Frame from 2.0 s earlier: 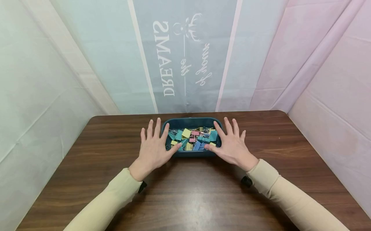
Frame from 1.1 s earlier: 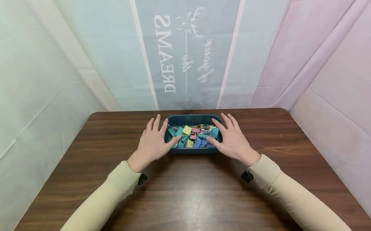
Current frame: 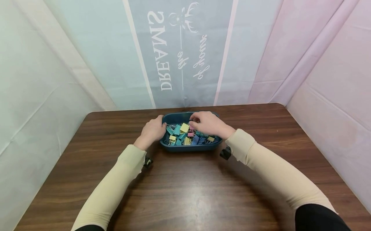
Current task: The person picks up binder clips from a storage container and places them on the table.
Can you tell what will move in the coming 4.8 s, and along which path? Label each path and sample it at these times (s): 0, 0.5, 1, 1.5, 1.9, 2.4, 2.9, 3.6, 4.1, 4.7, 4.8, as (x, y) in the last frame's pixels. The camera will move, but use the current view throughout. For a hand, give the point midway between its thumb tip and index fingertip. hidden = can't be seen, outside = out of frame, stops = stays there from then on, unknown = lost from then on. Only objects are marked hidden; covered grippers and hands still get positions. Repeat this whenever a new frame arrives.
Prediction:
large yellow binder clip: (185, 128) (185, 128) (184, 129) (183, 130) (183, 125) (181, 114) (200, 104) (231, 118) (230, 124) stops
left hand: (166, 120) (166, 119) (166, 119) (167, 120) (166, 120) (166, 120) (166, 120) (166, 120) (165, 125) (163, 130) (163, 129)
right hand: (192, 122) (186, 117) (182, 125) (182, 130) (183, 127) (182, 115) (202, 105) (233, 118) (231, 123) (232, 126) (231, 127)

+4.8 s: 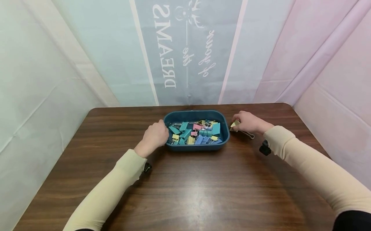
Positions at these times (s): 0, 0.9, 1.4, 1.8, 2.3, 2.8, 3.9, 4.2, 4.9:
large teal binder clip: (184, 126) (184, 126) (184, 126) (184, 126) (184, 126) (185, 126) (200, 115) (226, 112) (255, 123)
right hand: (236, 126) (235, 123) (214, 108) (196, 117) (182, 126) (183, 128) (198, 117) (225, 114) (256, 124)

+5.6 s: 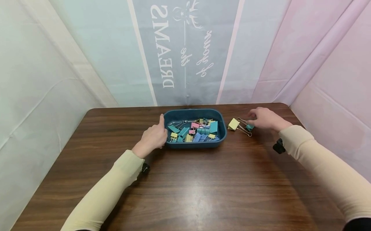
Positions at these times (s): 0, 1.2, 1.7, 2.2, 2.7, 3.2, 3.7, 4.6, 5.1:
large teal binder clip: (173, 129) (173, 129) (173, 129) (171, 127) (170, 126) (187, 115) (229, 110) (241, 120) (243, 121)
right hand: (251, 119) (181, 115) (175, 128) (173, 130) (171, 126) (187, 114) (229, 111) (240, 118) (213, 109)

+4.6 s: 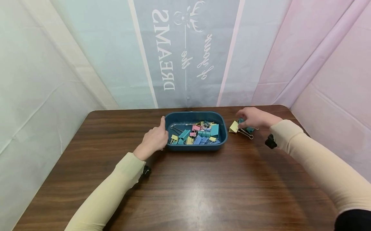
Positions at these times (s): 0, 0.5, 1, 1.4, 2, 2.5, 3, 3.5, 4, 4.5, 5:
small yellow binder clip: (174, 137) (174, 137) (174, 137) (174, 137) (174, 137) (174, 137) (189, 119) (231, 118) (239, 134) (240, 138) (240, 138)
right hand: (240, 121) (214, 111) (185, 121) (176, 133) (174, 138) (177, 137) (189, 125) (232, 121) (243, 134) (243, 133) (223, 118)

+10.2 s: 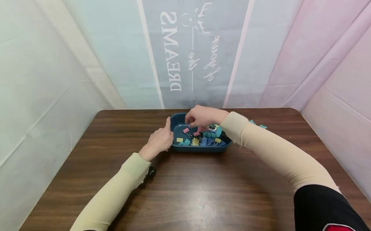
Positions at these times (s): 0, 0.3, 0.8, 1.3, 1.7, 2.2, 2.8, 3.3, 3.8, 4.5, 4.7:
small teal binder clip: (181, 144) (181, 144) (181, 142) (180, 141) (182, 139) (185, 133) (214, 124) (252, 131) (256, 136) stops

